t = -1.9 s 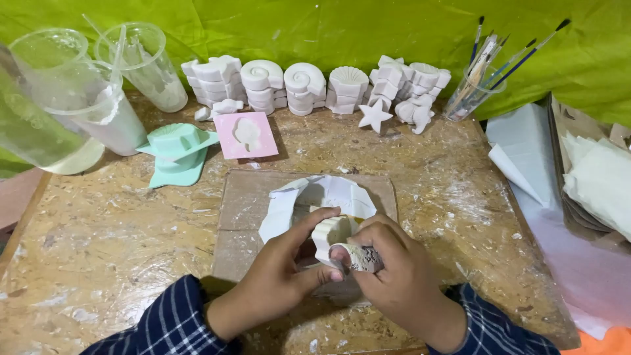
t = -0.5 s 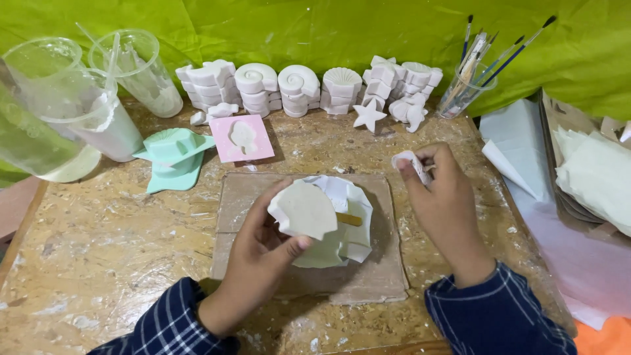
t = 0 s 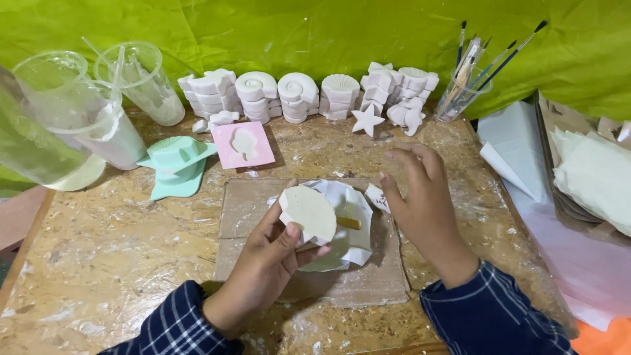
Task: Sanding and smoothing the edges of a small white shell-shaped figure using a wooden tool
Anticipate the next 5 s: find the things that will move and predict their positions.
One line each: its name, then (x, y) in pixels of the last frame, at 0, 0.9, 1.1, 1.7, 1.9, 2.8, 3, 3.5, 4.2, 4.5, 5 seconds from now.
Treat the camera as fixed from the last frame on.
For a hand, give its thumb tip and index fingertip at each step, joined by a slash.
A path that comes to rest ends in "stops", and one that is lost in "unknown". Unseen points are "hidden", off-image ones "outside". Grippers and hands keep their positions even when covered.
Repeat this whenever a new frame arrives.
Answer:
white plaster shell figure: (309, 214) (306, 218) (313, 227) (320, 233) (320, 234) (313, 227) (306, 221) (305, 223) (298, 232) (300, 232) (309, 230)
flat wooden stick tool: (348, 224) (345, 188) (346, 200) (334, 213) (334, 215) (335, 228) (331, 234) (336, 230) (335, 233) (335, 231) (337, 228)
left hand: (296, 227)/(294, 182) (296, 232)/(292, 186) (296, 234)/(304, 194) (301, 234)/(312, 198) (304, 240)/(313, 200) (305, 245)/(303, 198) (300, 239)/(294, 196) (303, 244)/(293, 201) (314, 260)/(267, 228) (317, 260)/(271, 229) (320, 258)/(284, 223)
right hand: (383, 176)/(388, 154) (372, 206)/(359, 185) (369, 217)/(357, 209) (361, 233)/(352, 215) (364, 230)/(355, 216) (370, 239)/(361, 235) (357, 252)/(354, 237) (362, 248)/(356, 241) (354, 255)/(352, 240) (355, 250)/(349, 246) (354, 248)/(353, 233)

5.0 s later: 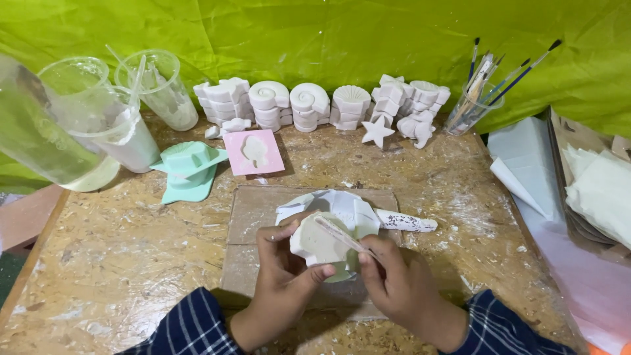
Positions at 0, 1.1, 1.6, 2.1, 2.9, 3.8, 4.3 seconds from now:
flat wooden stick tool: (347, 239) (360, 229) (349, 225) (343, 233) (338, 242) (350, 226) (332, 249)
left hand: (330, 269)/(295, 232) (303, 239)/(313, 203) (307, 239)/(325, 208) (299, 238)/(320, 204) (291, 232)/(316, 204) (297, 233)/(325, 208) (289, 228)/(311, 198)
right hand: (363, 260)/(362, 245) (380, 243)/(374, 232) (372, 247)/(371, 236) (370, 245)/(361, 239) (362, 250)/(359, 250) (373, 242)/(373, 234) (359, 257)/(356, 256)

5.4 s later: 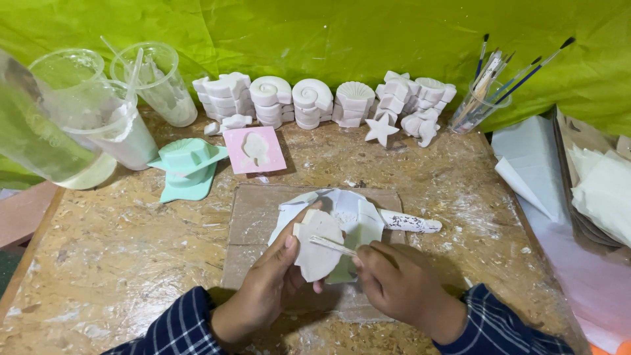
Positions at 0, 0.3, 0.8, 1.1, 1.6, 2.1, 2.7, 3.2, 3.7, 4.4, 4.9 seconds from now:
white plaster shell figure: (318, 245) (325, 250) (326, 249) (329, 250) (336, 257) (332, 254) (330, 253) (335, 256) (338, 261) (329, 244) (331, 245)
flat wooden stick tool: (338, 248) (335, 248) (340, 241) (367, 232) (349, 239) (342, 251) (347, 248) (345, 242) (344, 243) (341, 236) (343, 235)
left hand: (296, 237)/(319, 203) (303, 245)/(321, 207) (309, 244)/(325, 205) (329, 272)/(330, 210) (342, 281)/(339, 223) (337, 275)/(333, 218) (335, 275)/(330, 217) (345, 296)/(339, 219) (343, 303)/(342, 225) (336, 277)/(329, 207) (341, 279)/(332, 208)
right hand: (363, 263)/(363, 262) (360, 264)/(362, 264) (364, 263)/(362, 257) (388, 247)/(388, 230) (370, 254)/(367, 236) (365, 264)/(360, 246) (369, 263)/(366, 245) (365, 258)/(363, 240) (364, 256)/(360, 240) (359, 252)/(357, 238) (362, 248)/(361, 236)

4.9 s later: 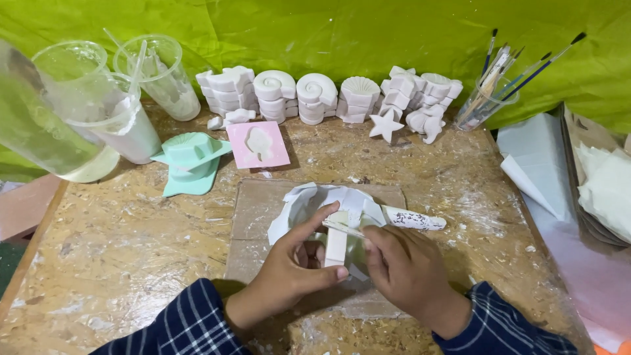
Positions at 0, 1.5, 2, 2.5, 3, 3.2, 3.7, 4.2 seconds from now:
white plaster shell figure: (336, 241) (329, 303) (351, 239) (344, 243) (345, 240) (345, 238) (346, 241) (341, 235)
flat wooden stick tool: (348, 231) (363, 247) (362, 237) (357, 232) (345, 253) (345, 253) (356, 222) (361, 219)
left hand: (346, 275)/(338, 203) (357, 333)/(315, 273) (364, 271)/(347, 199) (354, 280)/(347, 205) (350, 279)/(345, 203) (347, 273)/(342, 202) (351, 278)/(336, 201) (344, 264)/(330, 195)
right hand: (367, 244)/(366, 232) (384, 260)/(380, 244) (381, 253)/(380, 237) (376, 247)/(376, 232) (363, 266)/(363, 252) (363, 263)/(363, 256) (372, 244)/(374, 229) (378, 239)/(380, 229)

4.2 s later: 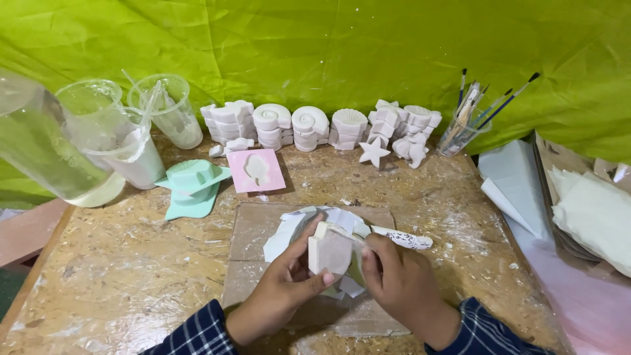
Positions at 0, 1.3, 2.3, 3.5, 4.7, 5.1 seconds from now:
white plaster shell figure: (330, 250) (331, 255) (330, 265) (327, 270) (335, 300) (338, 274)
flat wooden stick tool: (350, 237) (348, 244) (355, 265) (349, 268) hidden (360, 227)
left hand: (333, 277)/(320, 215) (322, 267)/(326, 218) (341, 293)/(335, 235) (337, 290)/(330, 240) (323, 302)/(339, 289) (349, 329)/(346, 236)
right hand: (365, 255)/(368, 247) (365, 261)/(364, 248) (366, 281)/(364, 262) (361, 285)/(359, 265) (349, 270)/(344, 297) (362, 256)/(350, 261)

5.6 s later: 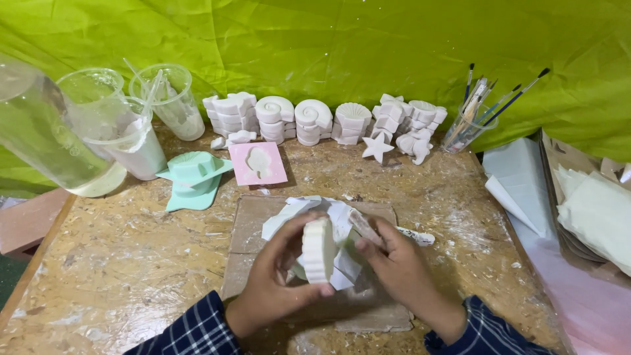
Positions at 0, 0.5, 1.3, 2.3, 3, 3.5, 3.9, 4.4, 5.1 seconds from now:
white plaster shell figure: (317, 250) (305, 236) (333, 261) (329, 263) (332, 265) (333, 268) (335, 273) stops
flat wooden stick tool: (366, 230) (356, 242) (349, 265) (350, 267) (348, 270) (343, 281) (356, 259) (353, 278) (360, 261)
folded white paper tray: (317, 237) (328, 243) (355, 281) stops
left hand: (329, 293)/(315, 217) (322, 266)/(295, 203) (344, 298)/(334, 228) (341, 298)/(336, 227) (339, 303)/(340, 229) (332, 297)/(338, 244) (335, 309)/(338, 246) (336, 314)/(335, 253) (338, 321)/(328, 261)
right hand: (359, 240)/(352, 225) (353, 259)/(342, 243) (365, 276)/(360, 260) (361, 278)/(361, 268) (361, 282)/(358, 270) (359, 292)/(358, 279) (366, 271)/(367, 267) (366, 289)/(361, 280) (369, 276)/(366, 262)

